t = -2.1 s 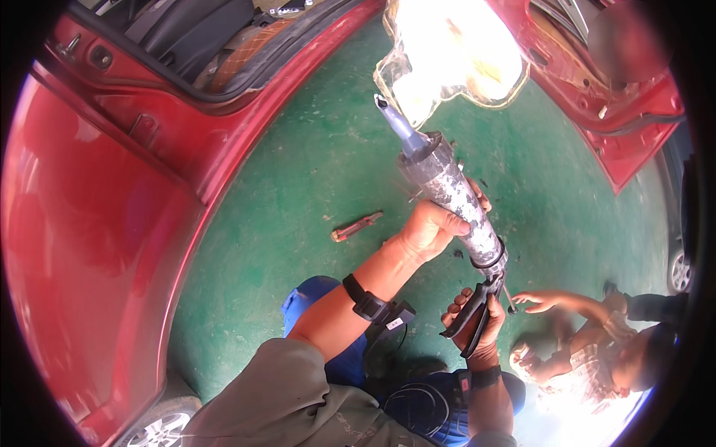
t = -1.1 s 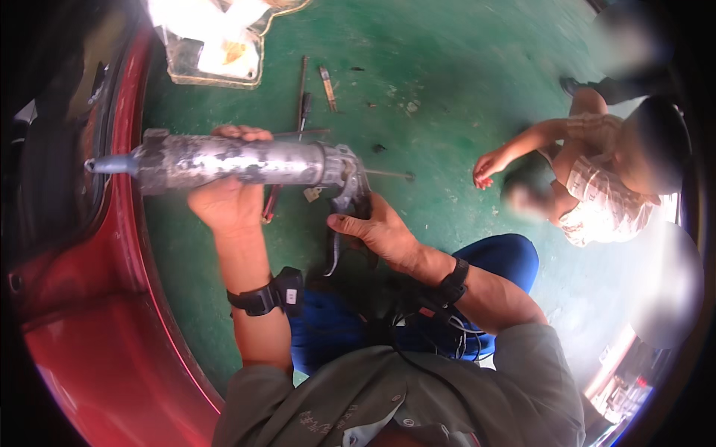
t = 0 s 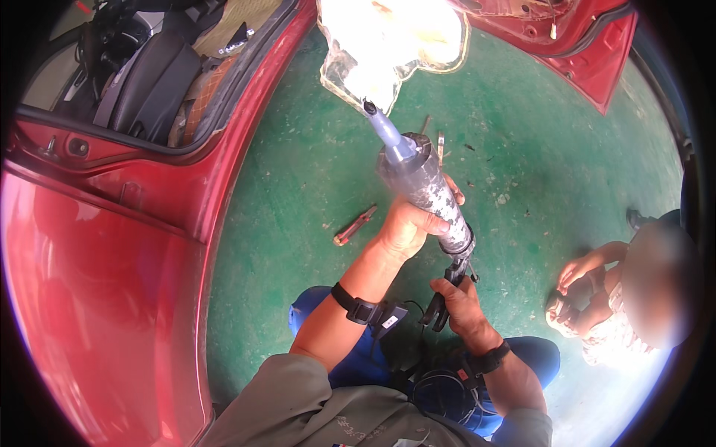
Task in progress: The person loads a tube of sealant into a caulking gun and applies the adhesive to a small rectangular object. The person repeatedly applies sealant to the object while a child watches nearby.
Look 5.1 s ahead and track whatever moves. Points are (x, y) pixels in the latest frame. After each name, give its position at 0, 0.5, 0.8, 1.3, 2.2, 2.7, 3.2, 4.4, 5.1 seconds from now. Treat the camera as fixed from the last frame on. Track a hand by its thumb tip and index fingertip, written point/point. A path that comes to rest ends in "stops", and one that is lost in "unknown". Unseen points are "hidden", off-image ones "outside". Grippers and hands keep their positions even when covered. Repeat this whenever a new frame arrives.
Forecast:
metal caulking gun with blue nozzle: (434, 201) (434, 200) (436, 200) (437, 203) (503, 210) (499, 208) (503, 210) (489, 218) (493, 217)
small beige rectangular plastic clip: hidden hidden hidden hidden (388, 235) (400, 213) (402, 132) (412, 136) (417, 139)
left hand: (446, 231)/(450, 184) (446, 227)/(449, 181) (446, 226)/(450, 182) (441, 221)/(451, 186) (388, 239)/(377, 220) (411, 208)/(407, 211) (395, 132)/(404, 121) (408, 137)/(415, 125) (410, 141)/(418, 127)
right hand: (434, 279)/(442, 287) (433, 282)/(441, 284) (434, 284)/(439, 289) (471, 264)/(496, 247) (504, 248)/(515, 235) (509, 251)/(519, 235) (505, 246)/(517, 223) (497, 253)/(513, 221) (502, 252)/(519, 219)

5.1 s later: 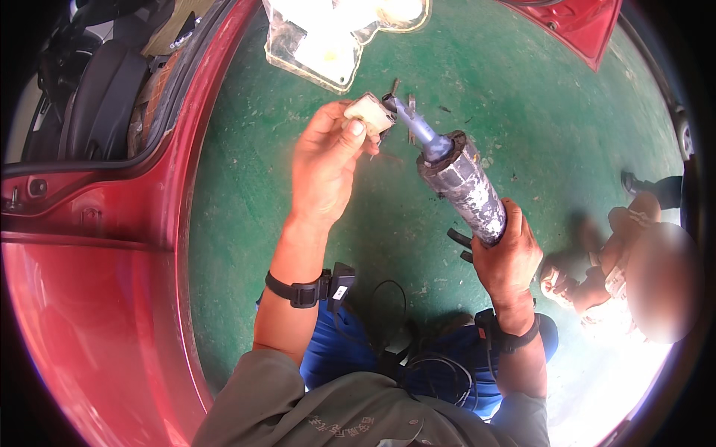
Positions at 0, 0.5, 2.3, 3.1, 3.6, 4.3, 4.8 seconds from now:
metal caulking gun with blue nozzle: (471, 196) (474, 193) (464, 215) (470, 204) (476, 206) (461, 239) (454, 239)
small beige rectangular plastic clip: (370, 114) (369, 117) (363, 127) (358, 118) (350, 112) (367, 130) (373, 135)
left hand: (354, 123)/(364, 103) (355, 123)/(364, 107) (337, 123)/(359, 106) (338, 119)/(352, 109) (329, 115)/(343, 98) (347, 129)/(359, 103) (355, 134)/(369, 104)
right hand: (483, 235)/(502, 199) (496, 229)/(509, 196) (487, 254)/(494, 214) (498, 242)/(510, 207) (470, 252)/(487, 209) (454, 275)/(460, 236) (449, 277)/(458, 239)

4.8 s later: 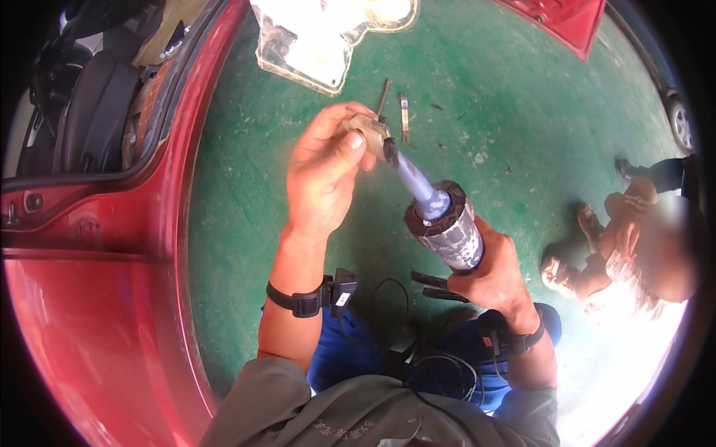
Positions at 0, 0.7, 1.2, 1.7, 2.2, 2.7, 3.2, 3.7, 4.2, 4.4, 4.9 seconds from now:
metal caulking gun with blue nozzle: (454, 235) (461, 236) (458, 240) (463, 233) (466, 223) (466, 222) (465, 227) (462, 227) (473, 224) (463, 228) (461, 230)
small beige rectangular plastic clip: (370, 135) (371, 135) (376, 141) (384, 149) (383, 144) (371, 129) (387, 136) stops
left hand: (353, 135)/(365, 105) (354, 133)/(372, 115) (357, 136)/(377, 117) (367, 146)/(381, 124) (364, 139)/(376, 117) (351, 127)/(367, 109) (369, 135)/(384, 113) (370, 135)/(380, 116) (358, 129)/(372, 108) (361, 130)/(377, 109) (366, 130)/(382, 110)
right hand: (452, 273)/(458, 234) (458, 277)/(462, 241) (458, 279)/(461, 241) (463, 274)/(467, 235) (474, 252)/(483, 223) (479, 250)/(489, 218) (474, 251)/(488, 219) (471, 250)/(488, 216) (473, 256)/(485, 223) (469, 261)/(480, 229) (468, 262)/(479, 230)

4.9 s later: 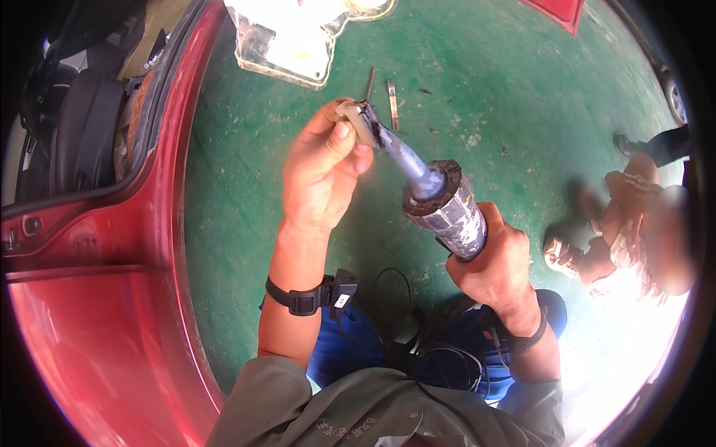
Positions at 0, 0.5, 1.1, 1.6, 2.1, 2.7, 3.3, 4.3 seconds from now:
small beige rectangular plastic clip: (359, 122) (356, 125) (341, 118) (327, 110) (346, 121) (349, 125) (359, 136) (363, 135)
left hand: (339, 121)/(357, 99) (342, 124)/(353, 104) (318, 124)/(332, 101) (310, 119)/(320, 94) (337, 136)/(325, 108) (341, 139)/(332, 111) (342, 136)/(348, 121) (348, 138)/(355, 112)
right hand: (463, 250)/(472, 217) (460, 246)/(474, 213) (457, 247)/(470, 209) (461, 246)/(472, 211) (472, 239)/(483, 206) (474, 239)/(482, 205) (482, 240)/(485, 210) (475, 242)/(480, 210)

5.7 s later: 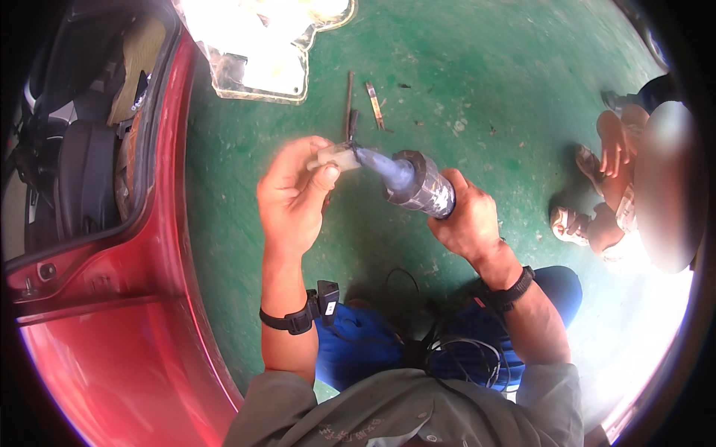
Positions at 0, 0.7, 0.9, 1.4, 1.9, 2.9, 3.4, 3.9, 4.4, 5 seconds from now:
metal caulking gun with blue nozzle: (427, 190) (448, 202) (456, 201) (458, 195) (478, 190) (478, 194) (475, 195) (468, 199) (502, 165) (521, 154)
small beige rectangular plastic clip: (338, 158) (366, 171) (380, 168) (386, 164) (422, 151) (416, 145) (389, 125) (389, 133) (369, 139) (367, 134)
left hand: (334, 165)/(327, 144) (361, 182)/(354, 152) (375, 178)/(368, 149) (382, 175)/(375, 143) (413, 161)/(405, 127) (404, 150)/(403, 122) (373, 130)/(388, 117) (366, 141)/(392, 126) (351, 142)/(380, 129) (362, 138)/(368, 141)
right hand: (439, 211)/(441, 181) (454, 224)/(460, 188) (452, 226)/(459, 182) (438, 224)/(448, 163) (471, 225)/(467, 170) (477, 216)/(481, 188) (466, 217)/(468, 180) (457, 225)/(452, 177) (490, 196)/(479, 148) (516, 176)/(500, 118)

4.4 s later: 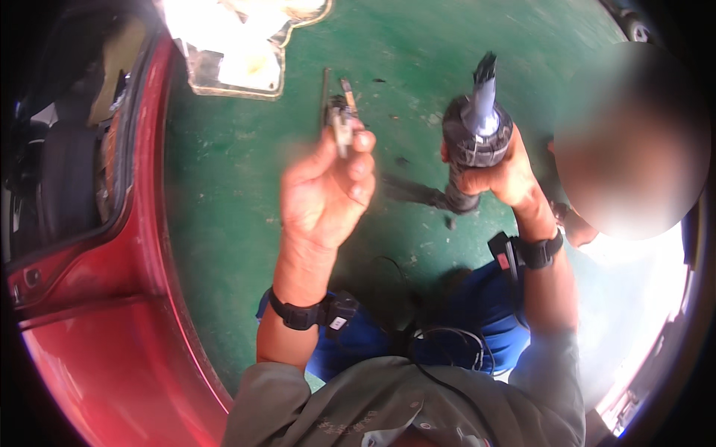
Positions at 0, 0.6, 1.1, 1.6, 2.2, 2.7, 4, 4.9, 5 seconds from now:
metal caulking gun with blue nozzle: (473, 151) (492, 140) (460, 197) (498, 161) (504, 149) (504, 148) (497, 163) (475, 173) (474, 175)
small beige rectangular plastic clip: (340, 129) (340, 127) (356, 192) hidden hidden hidden (358, 197) (366, 93) (364, 88)
left hand: (322, 132)/(351, 118) (335, 132)/(342, 134) (354, 192)/(343, 189) (409, 143)/(406, 161) (401, 150)/(392, 175) (397, 158)/(395, 177) (356, 200)/(348, 200) (354, 105)/(380, 100) (353, 105)/(382, 102)
right hand: (463, 181)/(450, 135) (487, 161)/(470, 106) (529, 179)/(510, 119) (514, 175)/(497, 120) (511, 178)/(500, 121) (507, 166)/(497, 117) (490, 179)/(480, 146) (470, 199)/(483, 161) (468, 201)/(482, 164)

